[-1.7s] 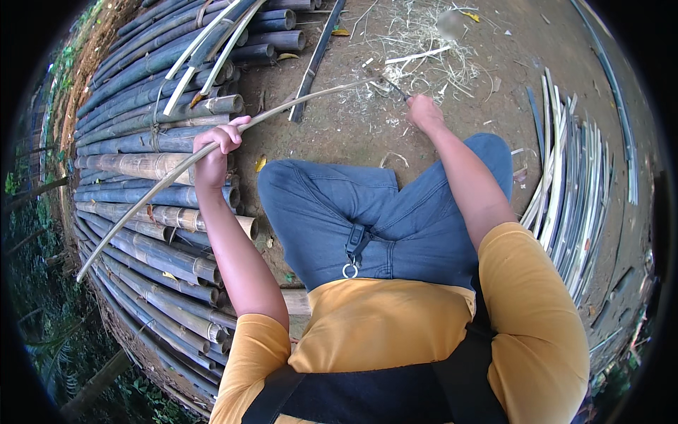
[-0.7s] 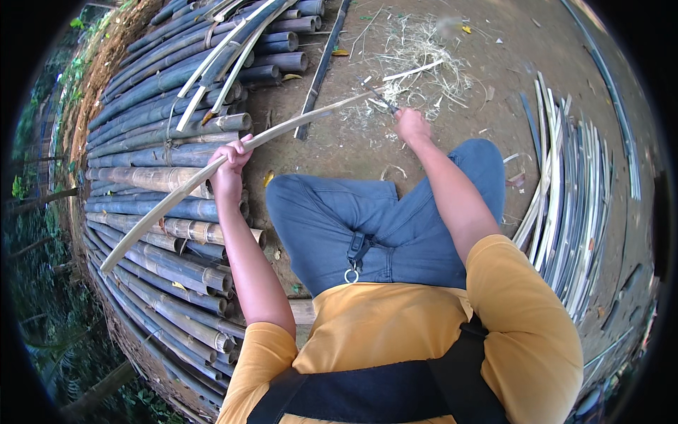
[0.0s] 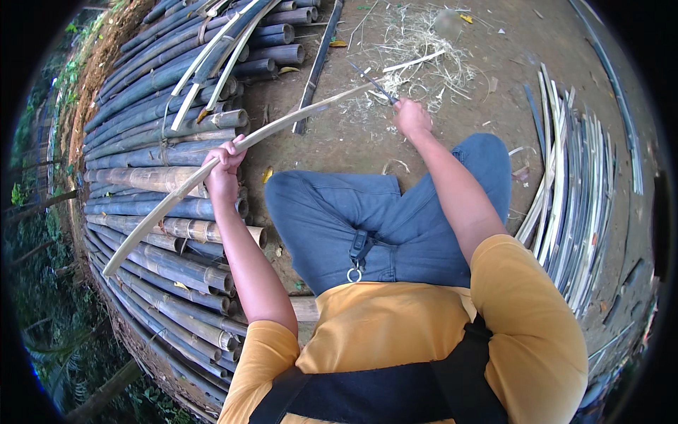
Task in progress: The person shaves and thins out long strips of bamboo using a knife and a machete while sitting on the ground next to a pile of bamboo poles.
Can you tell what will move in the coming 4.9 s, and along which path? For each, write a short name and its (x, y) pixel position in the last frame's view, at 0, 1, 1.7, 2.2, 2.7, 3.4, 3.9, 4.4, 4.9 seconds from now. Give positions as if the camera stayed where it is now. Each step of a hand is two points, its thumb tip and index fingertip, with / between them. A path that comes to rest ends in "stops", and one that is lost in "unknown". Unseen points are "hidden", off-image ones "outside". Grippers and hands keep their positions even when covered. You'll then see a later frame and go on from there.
long bamboo strip, dark outside and pale inside: (256, 136) (251, 131) (252, 128) (255, 126) (258, 125) (256, 132) (256, 129) (256, 131) (238, 135)
machete with reddish wooden handle: (383, 92) (359, 103) (370, 102) (374, 100) (364, 97) (386, 97) (391, 97) (391, 100) (433, 62)
left hand: (234, 154)/(225, 162) (233, 149)/(220, 145) (235, 145)/(222, 140) (234, 141)/(221, 135) (233, 144)/(219, 136) (233, 153)/(220, 144) (231, 151)/(220, 143) (233, 150)/(220, 143) (252, 139)/(239, 130)
right hand: (396, 107)/(400, 108) (382, 119)/(384, 118) (386, 121)/(390, 121) (387, 118)/(391, 119) (377, 118)/(382, 118) (393, 114)/(396, 117) (397, 111)/(400, 116) (398, 115)/(402, 119) (453, 83)/(454, 82)

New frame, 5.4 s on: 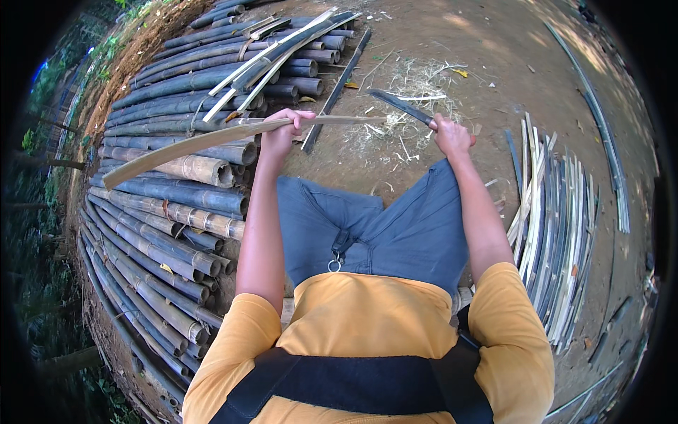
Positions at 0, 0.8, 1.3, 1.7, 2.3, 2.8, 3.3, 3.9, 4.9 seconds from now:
long bamboo strip, dark outside and pale inside: (270, 125) (262, 129) (257, 132) (244, 120) (246, 135) (243, 135) (253, 130) (255, 131) (264, 129)
machete with reddish wooden handle: (415, 112) (364, 99) (319, 94) (319, 86) (322, 132) (351, 132) (363, 135) (349, 139) (367, 140)
left hand: (297, 129)/(298, 127) (294, 129)/(293, 128) (294, 132)/(288, 116) (212, 120)/(215, 116) (185, 132)/(202, 135) (179, 131)/(192, 135) (178, 130)/(193, 134) (179, 137)/(201, 140) (181, 135)/(205, 140)
right hand: (435, 123)/(439, 122) (354, 129)/(357, 121) (318, 127)/(318, 119) (311, 121)/(314, 113) (339, 170)/(344, 165) (359, 165)/(363, 162) (367, 161)/(370, 162) (360, 162)/(363, 163) (368, 162)/(371, 161)

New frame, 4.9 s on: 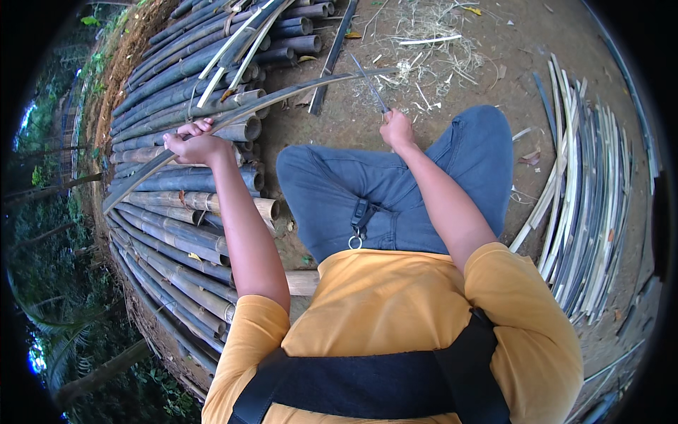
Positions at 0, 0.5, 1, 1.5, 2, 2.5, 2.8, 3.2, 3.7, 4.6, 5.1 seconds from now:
long bamboo strip, dark outside and pale inside: (252, 107) (256, 111) (256, 109) (248, 107) (245, 112) (241, 111) (236, 114) (234, 111) stops
machete with reddish wooden handle: (377, 93) (348, 101) (384, 96) (373, 92) (348, 100) (351, 97) (355, 96) (365, 89) (358, 93) (364, 92) (365, 91)
left hand: (164, 139)/(190, 136) (163, 150)/(189, 146) (164, 147)/(186, 145) (168, 137)/(182, 140) (168, 138)/(181, 142) (169, 133)/(181, 138) (171, 131)/(182, 137) stops

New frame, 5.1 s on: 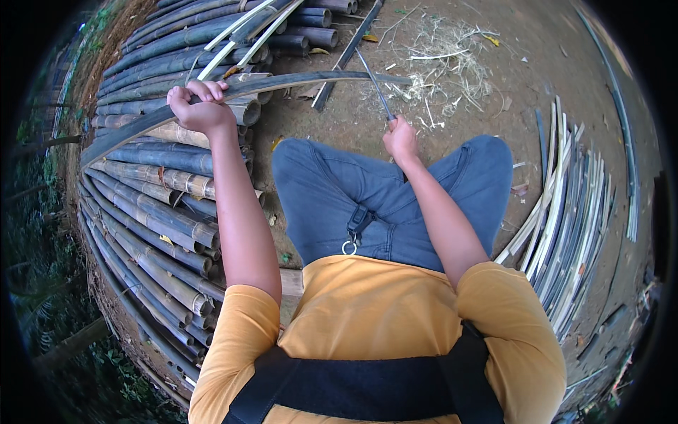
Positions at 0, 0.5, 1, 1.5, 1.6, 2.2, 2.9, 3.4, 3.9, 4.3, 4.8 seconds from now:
long bamboo strip, dark outside and pale inside: (247, 87) (249, 86) (249, 87) (248, 89) (251, 86) (258, 83) (249, 95) (274, 108) (301, 96) (270, 57) (274, 60)
machete with reddish wooden handle: (380, 95) (392, 98) (389, 91) (377, 91) (399, 93) (415, 85) (372, 77) (382, 70) (435, 68) (469, 58) (413, 59)
left hand: (178, 86)/(190, 92) (177, 87)/(191, 94) (184, 86)/(193, 96) (183, 88)/(193, 99) (185, 85)/(193, 97) (188, 79)/(198, 88) (185, 96)/(206, 97) (323, 99)/(308, 87) (325, 86)/(326, 78) (283, 53)/(285, 54) (278, 54)/(275, 55)
right hand: (394, 126)/(398, 124) (398, 123)/(401, 121) (400, 115)/(402, 115) (404, 115)/(407, 116) (411, 115)/(413, 116) (410, 110)/(414, 113) (345, 72)/(349, 77) (347, 75)/(364, 81) (404, 81)/(418, 84) (435, 80)/(449, 77) (403, 97)/(417, 92)

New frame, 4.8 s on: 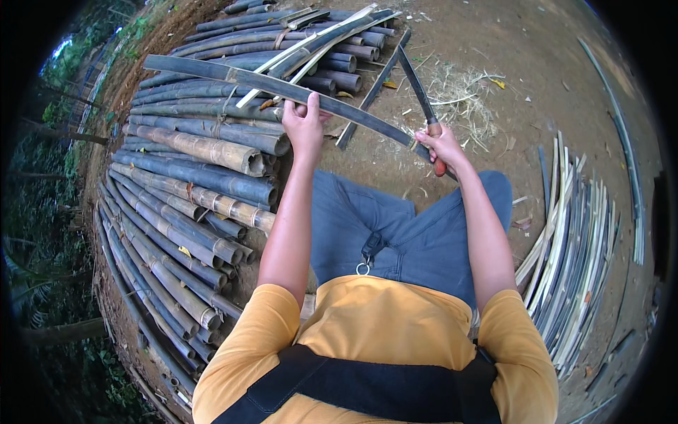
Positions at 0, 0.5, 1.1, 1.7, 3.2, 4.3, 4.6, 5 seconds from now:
long bamboo strip, dark outside and pale inside: (309, 98) (336, 60) (394, 32) (380, 74) (380, 104) (339, 102) (314, 112) (304, 105)
machete with reddish wooden handle: (425, 104) (417, 90) (431, 77) (495, 94) (460, 124) (419, 116) (416, 134) (417, 126)
left hand: (314, 93)/(311, 94) (304, 55)/(310, 52) (405, 146)/(399, 136) (349, 164)/(341, 157) (279, 132)/(307, 113) (267, 86)/(289, 101) (239, 104)/(255, 111) (236, 96)/(251, 106)
right hand: (416, 138)/(428, 133) (400, 135)/(414, 124) (399, 100)/(416, 96) (465, 110)/(478, 116) (447, 145)/(451, 146) (425, 150)/(431, 149) (417, 154)/(420, 154) (419, 147)/(421, 150)

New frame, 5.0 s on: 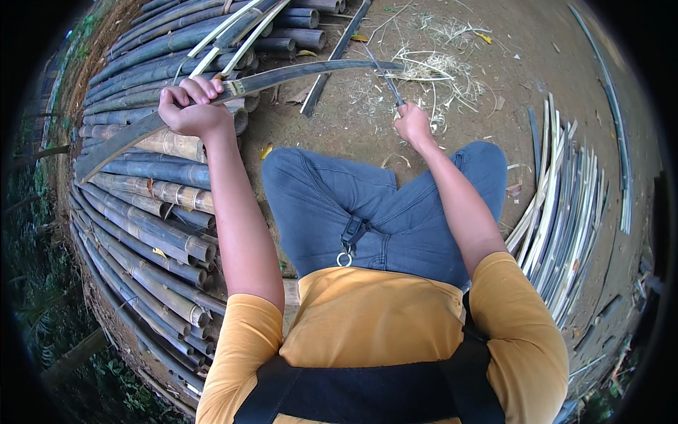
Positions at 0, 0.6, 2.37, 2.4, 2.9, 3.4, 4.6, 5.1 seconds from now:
long bamboo strip, dark outside and pale inside: (249, 85) (239, 86) (248, 96) stops
machete with reddish wooden handle: (392, 86) (378, 82) (393, 86) (384, 83) (374, 80) (394, 81) (375, 82) (370, 85)
left hand: (162, 95)/(182, 103) (163, 90)/(181, 98) (163, 110)/(180, 117) (162, 110)/(180, 117) (165, 117)/(181, 123) stops
right hand: (396, 109)/(398, 112) (395, 108)/(397, 109) (397, 109)/(399, 110) (393, 108)/(395, 110) (388, 99)/(390, 102) (397, 99)/(399, 102) (385, 111)/(387, 110) (381, 115)/(384, 113)

